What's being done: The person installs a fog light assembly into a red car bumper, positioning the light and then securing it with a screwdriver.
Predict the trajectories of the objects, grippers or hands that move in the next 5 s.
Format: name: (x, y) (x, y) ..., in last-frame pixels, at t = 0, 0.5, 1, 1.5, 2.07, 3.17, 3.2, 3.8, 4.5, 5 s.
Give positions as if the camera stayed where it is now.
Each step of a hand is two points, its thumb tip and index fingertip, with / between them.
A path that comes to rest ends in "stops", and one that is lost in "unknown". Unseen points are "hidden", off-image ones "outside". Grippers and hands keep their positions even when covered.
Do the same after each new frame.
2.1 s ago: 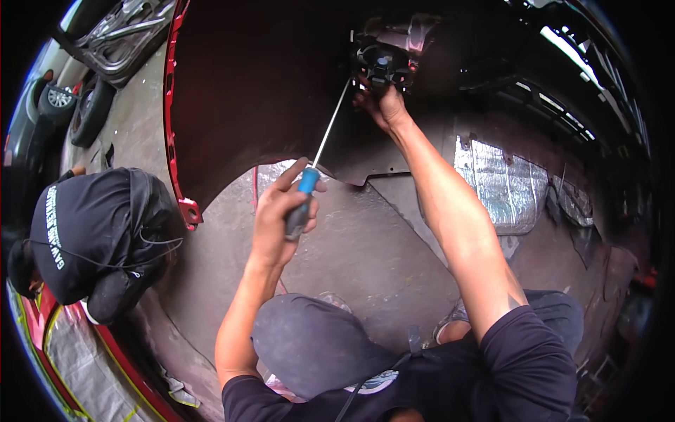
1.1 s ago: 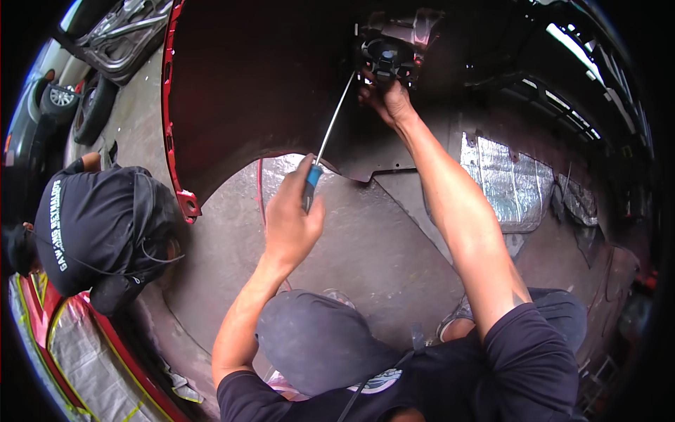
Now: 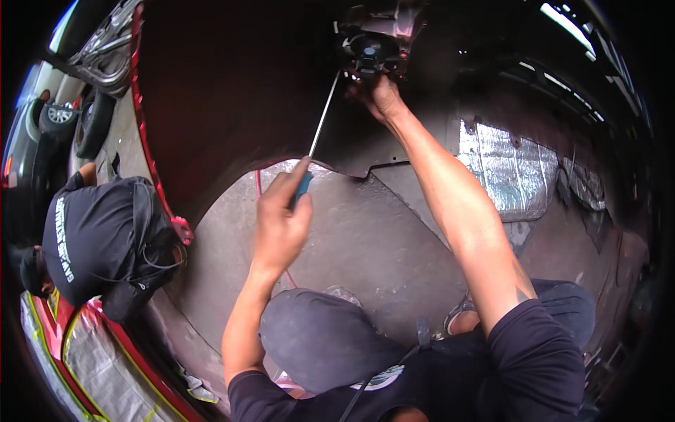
long screwdriver with blue and gray handle: (311, 155) (311, 165) (311, 161) (315, 170) (308, 166) (315, 167) (314, 167) (315, 189) (335, 83) (338, 80)
black fog light assembly: (370, 52) (374, 54) (375, 50) (372, 57) (373, 60) (373, 61) (374, 60) (378, 62) stops
left hand: (303, 196)/(303, 159) (289, 190)/(309, 168) (312, 192)/(306, 176) (315, 201)/(309, 172) (313, 196)/(304, 172) (315, 187)/(308, 171) (314, 188)/(307, 171) (323, 210)/(317, 199) (353, 95)/(342, 89) (354, 89)/(346, 90)
right hand: (367, 66)/(351, 62) (363, 66)/(352, 63) (367, 62)/(352, 60) (364, 68)/(353, 66) (364, 72)/(354, 68) (357, 81)/(358, 70) (357, 80)/(359, 69) (363, 83)/(363, 73) (370, 86)/(369, 78) (366, 84)/(368, 76)

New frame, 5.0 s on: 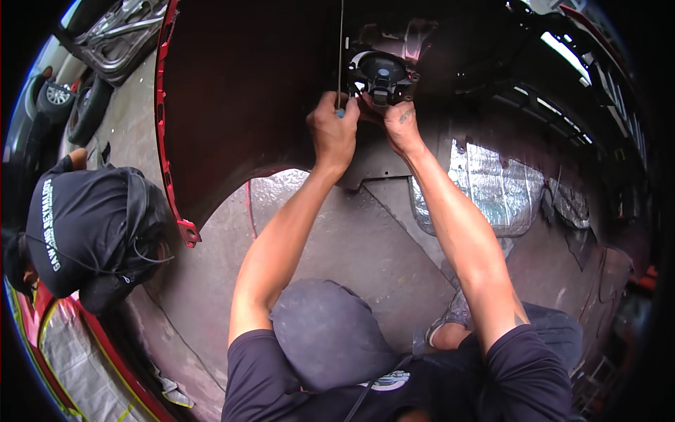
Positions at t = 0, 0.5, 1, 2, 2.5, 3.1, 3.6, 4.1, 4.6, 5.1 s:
long screwdriver with blue and gray handle: (339, 90) (332, 105) (334, 106) (338, 89) (344, 79) (344, 70) (341, 77) (337, 79) (339, 78) (344, 77)
left hand: (353, 100)/(345, 100) (347, 112)/(339, 112) (346, 114)/(339, 113) (349, 91)/(345, 93) (352, 80)/(348, 84) (350, 77)/(348, 82) (350, 79)/(349, 80) (349, 78)/(346, 78) stops
right hand: (364, 96)/(367, 89) (364, 91)/(364, 86) (366, 88)/(365, 85) (377, 91)/(368, 78) (376, 89)/(371, 78) (365, 80)/(374, 77) (371, 84)/(371, 77) stops

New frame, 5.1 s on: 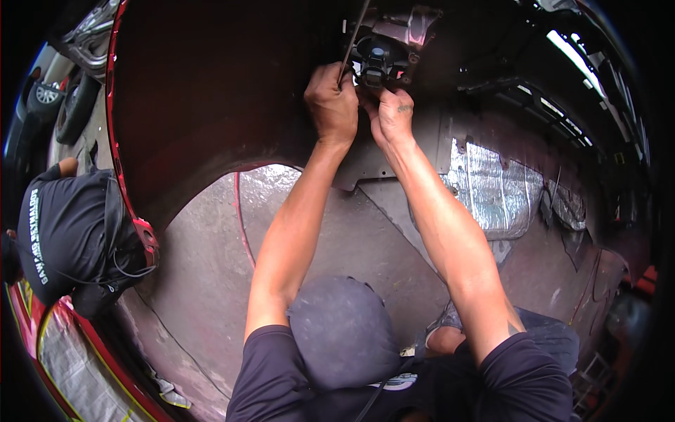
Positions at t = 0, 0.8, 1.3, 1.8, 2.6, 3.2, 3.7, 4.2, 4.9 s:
long screwdriver with blue and gray handle: (342, 71) (344, 69) (345, 119) (319, 214) (324, 193) (328, 184) (322, 182) stops
left hand: (346, 74)/(346, 69) (347, 74)/(344, 75) (355, 134)/(349, 122) (326, 222)/(321, 190) (326, 209)/(328, 172) (328, 200)/(330, 163) (303, 201)/(326, 177) stops
right hand: (369, 82)/(369, 73) (371, 83)/(370, 73) (372, 85)/(369, 78) (355, 97)/(355, 93) (344, 98)/(338, 98) (342, 91)/(336, 90) (346, 86)/(341, 83) (366, 96)/(365, 94) (356, 84)/(356, 71)

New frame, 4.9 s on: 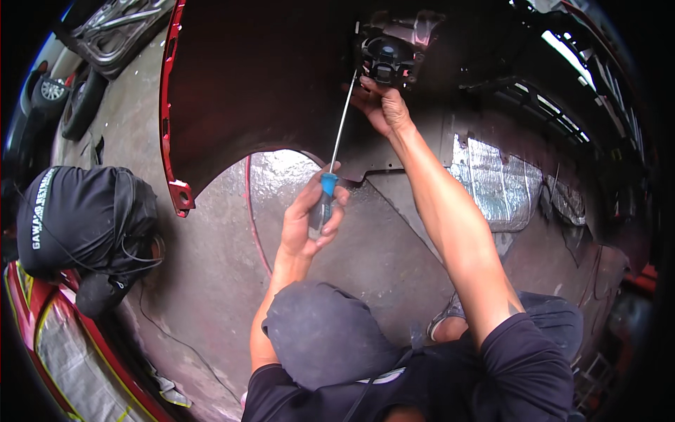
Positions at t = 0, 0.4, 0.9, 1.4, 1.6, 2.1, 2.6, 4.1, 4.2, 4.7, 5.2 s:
long screwdriver with blue and gray handle: (332, 167) (330, 168) (326, 162) (322, 164) (319, 162) (320, 163) (318, 160) (324, 159) stops
left hand: (314, 185)/(336, 167) (311, 185)/(334, 167) (328, 187)/(317, 160) (315, 193)/(316, 164) (314, 190)/(304, 163) (312, 182)/(325, 172) (308, 197)/(312, 165) (312, 184)/(324, 169) (321, 188)/(313, 166) (325, 176)/(333, 163) (331, 178)/(328, 162)

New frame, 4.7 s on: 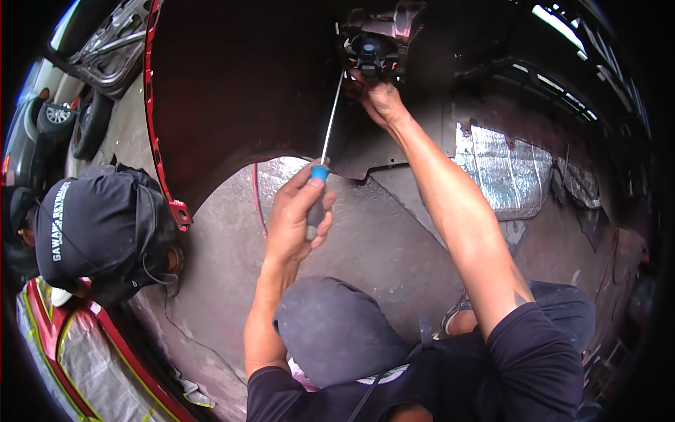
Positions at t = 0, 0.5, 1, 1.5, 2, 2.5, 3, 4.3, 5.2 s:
long screwdriver with blue and gray handle: (323, 159) (323, 161) (311, 169) (327, 199) (356, 206) (355, 211) (355, 214) (366, 192) (363, 188)
small metal screw: hidden hidden hidden hidden hidden (409, 118) (412, 123) (400, 83) (395, 84)
left hand: (319, 179)/(329, 164) (324, 180)/(324, 163) (308, 184)/(317, 172) (326, 218)/(325, 201) (352, 227)/(353, 208) (348, 234)/(350, 212) (349, 236)/(350, 215) (361, 214)/(362, 194) (357, 209)/(358, 189)
right hand: (355, 70)/(352, 64) (352, 73)/(351, 63) (413, 116)/(409, 112) (470, 155)/(471, 148) (441, 134)/(438, 131) (417, 115)/(409, 110) (417, 123)/(408, 118) (412, 86)/(408, 78) (407, 56)/(394, 55)

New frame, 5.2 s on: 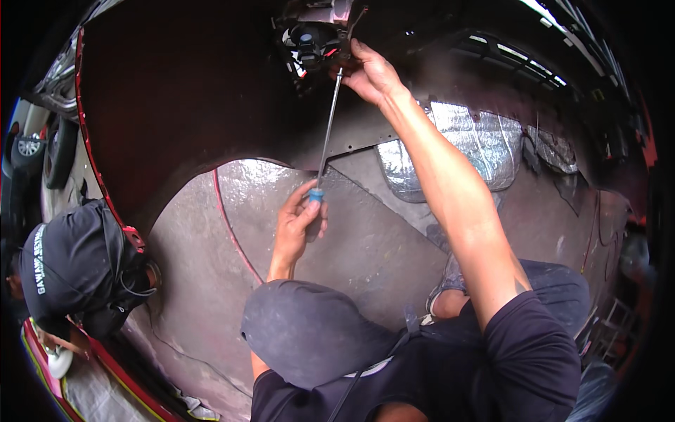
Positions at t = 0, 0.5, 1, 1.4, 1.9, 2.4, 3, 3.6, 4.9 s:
long screwdriver with blue and gray handle: (320, 179) (320, 172) (320, 170) (313, 174) (317, 174) (323, 173) (324, 171) (320, 168) (311, 159)
small metal screw: (342, 69) (339, 61) (345, 58) (329, 61) (334, 56) (342, 59) (343, 57) (341, 57) (347, 53)
left hand: (316, 202)/(316, 181) (317, 193)/(317, 173) (318, 193)/(317, 171) (313, 196)/(312, 175) (315, 196)/(317, 176) (320, 194)/(322, 173) (321, 191)/(323, 170) (312, 186)/(322, 167) (305, 174)/(316, 153)
right hand: (352, 39)/(339, 40) (352, 41)/(339, 41) (352, 41)/(340, 42) (348, 27)/(336, 28) (350, 29)/(340, 29) (349, 29)/(343, 24) (353, 26)/(342, 27) (350, 28)/(341, 27) (341, 35)/(346, 29)

